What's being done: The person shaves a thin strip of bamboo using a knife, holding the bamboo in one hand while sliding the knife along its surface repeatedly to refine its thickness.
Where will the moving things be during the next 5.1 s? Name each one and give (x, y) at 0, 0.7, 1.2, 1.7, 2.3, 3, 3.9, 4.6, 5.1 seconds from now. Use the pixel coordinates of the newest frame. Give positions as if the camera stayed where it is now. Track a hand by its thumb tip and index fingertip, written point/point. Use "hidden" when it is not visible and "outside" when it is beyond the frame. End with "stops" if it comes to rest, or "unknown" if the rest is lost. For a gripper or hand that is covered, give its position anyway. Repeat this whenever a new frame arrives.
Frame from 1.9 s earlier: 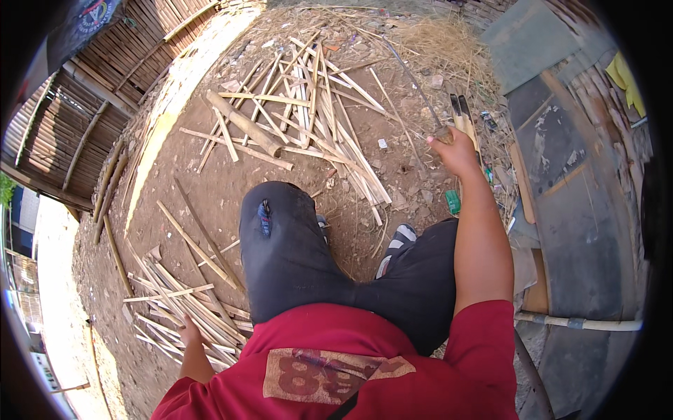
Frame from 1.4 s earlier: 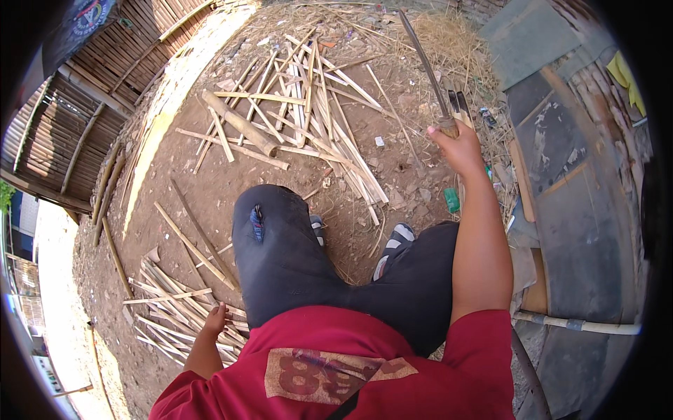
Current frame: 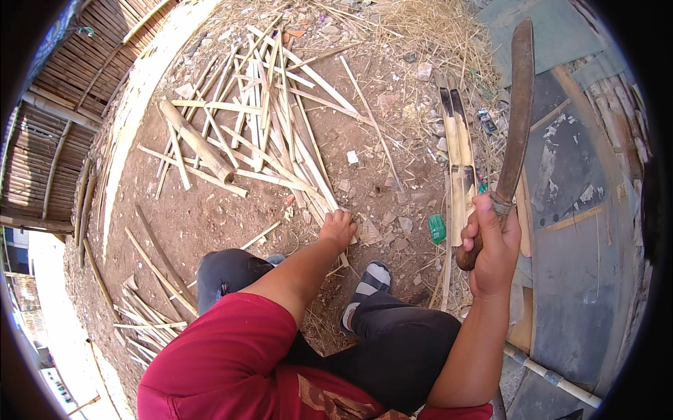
long knife with wooden handle: (515, 147) (506, 138) (478, 138) (433, 131) (364, 107) (363, 132) (310, 113) (254, 220) (245, 257)
long flat bamboo strip: (313, 170) (299, 134) (223, 314) (152, 320) (128, 282) (153, 315) (294, 248) (276, 222) (272, 234)
left hand: (349, 234)/(349, 229) (310, 113)/(307, 102) (46, 209)/(86, 154) (33, 255)/(47, 242) (35, 314)/(32, 310) unknown
right hand: (487, 193)/(479, 203) (474, 192)/(471, 197) (440, 190)/(446, 190) (398, 213)/(412, 205) (305, 210)/(322, 191) (318, 235)/(326, 212) (311, 256)/(320, 229) (335, 265)/(332, 230) (318, 270)/(322, 246)

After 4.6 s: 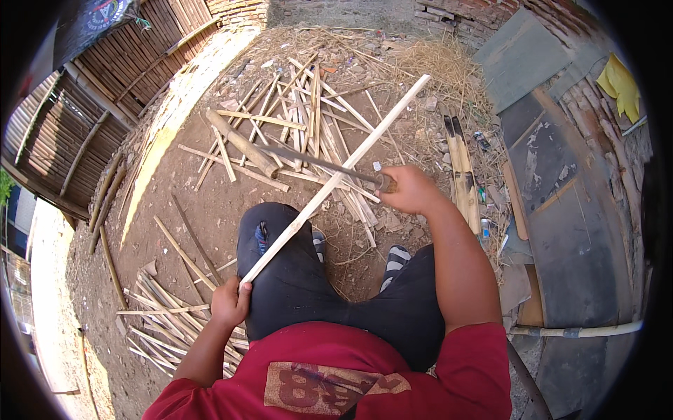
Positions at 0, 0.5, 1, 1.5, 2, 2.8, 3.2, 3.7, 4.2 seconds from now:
long knife with wooden handle: (328, 165) (312, 199) (305, 219) (355, 127) (395, 107) (380, 118) (342, 158) (315, 202) (327, 163)
right hand: (383, 196)/(380, 176) (369, 205)/(371, 191) (365, 215)/(366, 200) (394, 177)/(400, 165) (402, 162)/(417, 146) (400, 168)/(409, 153) (381, 190)/(385, 172) (373, 210)/(371, 193) (380, 191)/(384, 174)

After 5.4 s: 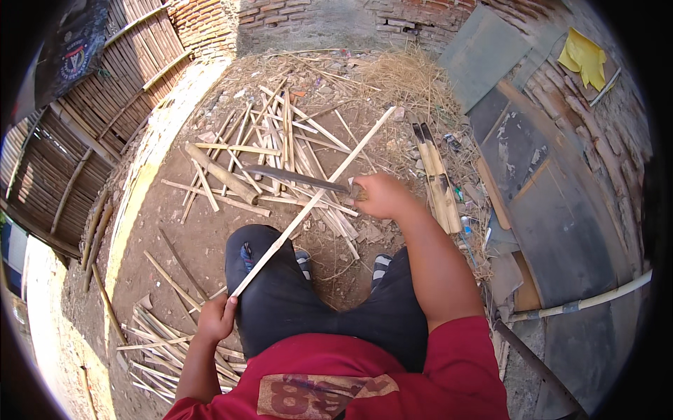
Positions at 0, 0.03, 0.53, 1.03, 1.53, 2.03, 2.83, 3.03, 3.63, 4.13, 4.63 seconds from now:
long knife with wooden handle: (307, 180) (300, 206) (333, 143) (327, 148) (300, 183) (315, 165) (317, 164) (317, 164) (317, 163) (312, 167) (325, 155)
right hand: (356, 205)/(356, 184) (353, 211)/(350, 190) (363, 188)/(370, 170) (362, 190)/(366, 170) (350, 205)/(355, 185) (357, 197)/(361, 176) (356, 197)/(361, 176) (357, 197)/(362, 176) (356, 198)/(363, 176) (356, 199)/(363, 177) (362, 195)/(369, 177)

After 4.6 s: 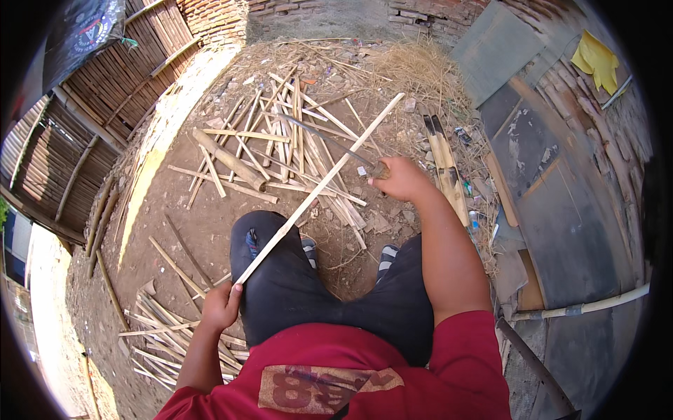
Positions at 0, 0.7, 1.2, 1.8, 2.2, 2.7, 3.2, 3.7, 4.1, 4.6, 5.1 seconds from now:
long knife with wooden handle: (334, 142) (306, 196) (318, 168) (337, 148) (304, 172) (302, 141) (288, 186) (276, 220) (297, 171) (315, 153) (332, 123)
long flat bamboo strip: (319, 189) (320, 191) (322, 190) (326, 190) (331, 196) (305, 196) (305, 183) (303, 187) (317, 184) (309, 188) (303, 183)
left hand: (240, 284)/(232, 298) (240, 287)/(231, 299) (240, 285)/(232, 299) (242, 284)/(233, 297) (236, 298)/(227, 310) (228, 312)/(220, 328) (235, 296)/(229, 309) (234, 296)/(228, 309) (241, 289)/(233, 304) stops
right hand: (371, 184)/(378, 165) (358, 204)/(361, 185) (363, 196)/(370, 174) (377, 184)/(383, 164) (353, 188)/(358, 173) (351, 164)/(354, 150) (343, 195)/(344, 178) (325, 215)/(335, 195) (351, 199)/(351, 181) (357, 189)/(363, 171) (361, 170)/(365, 158)

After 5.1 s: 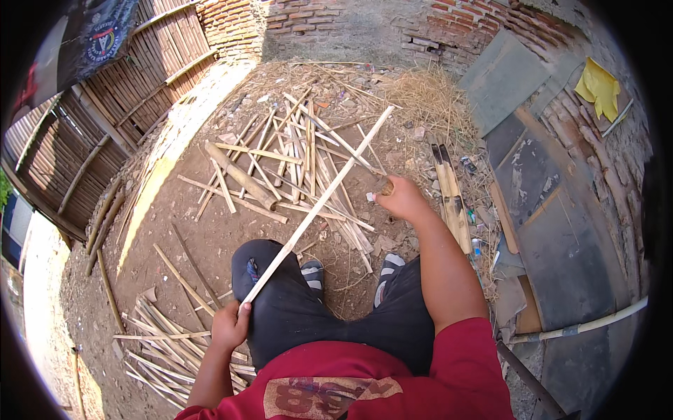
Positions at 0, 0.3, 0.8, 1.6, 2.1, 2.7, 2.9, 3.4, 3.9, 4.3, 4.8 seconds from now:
long knife with wooden handle: (349, 151) (306, 231) (298, 246) (349, 161) (308, 221) (300, 240) (343, 156) (314, 195) (310, 210) (295, 235) (300, 226)
right hand: (374, 198)/(378, 186) (363, 232)/(357, 216) (355, 239)/(351, 223) (373, 204)/(377, 190) (360, 228)/(364, 211) (356, 238)/(355, 221) (370, 204)/(376, 190) (362, 217)/(361, 200) (363, 231)/(359, 214) (355, 243)/(347, 223) (362, 233)/(351, 216)

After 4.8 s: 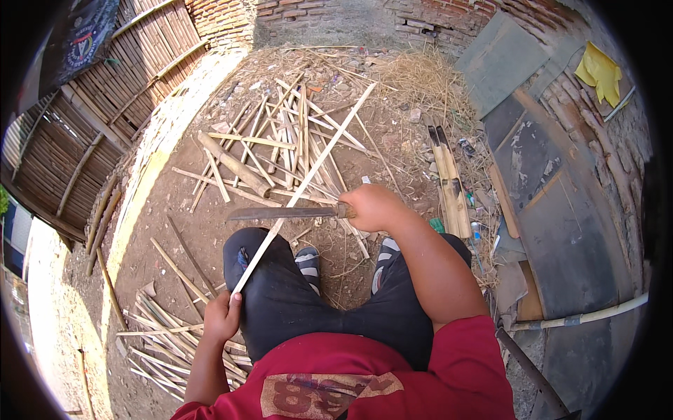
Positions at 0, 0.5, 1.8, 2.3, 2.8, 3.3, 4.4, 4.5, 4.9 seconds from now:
long knife with wooden handle: (293, 212) (308, 178) (294, 208) (333, 159) (326, 171) (296, 219) (310, 188) (301, 218) (325, 166)
long flat bamboo strip: (301, 189) (308, 197) (309, 198) (309, 198) (309, 200) stops
right hand: (357, 218)/(346, 200) (357, 208)/(356, 188) (349, 224)/(346, 206) (361, 199)/(367, 177) (361, 206)/(360, 187) (351, 225)/(348, 204) (358, 214)/(359, 196) (355, 225)/(355, 207) (365, 203)/(368, 180)

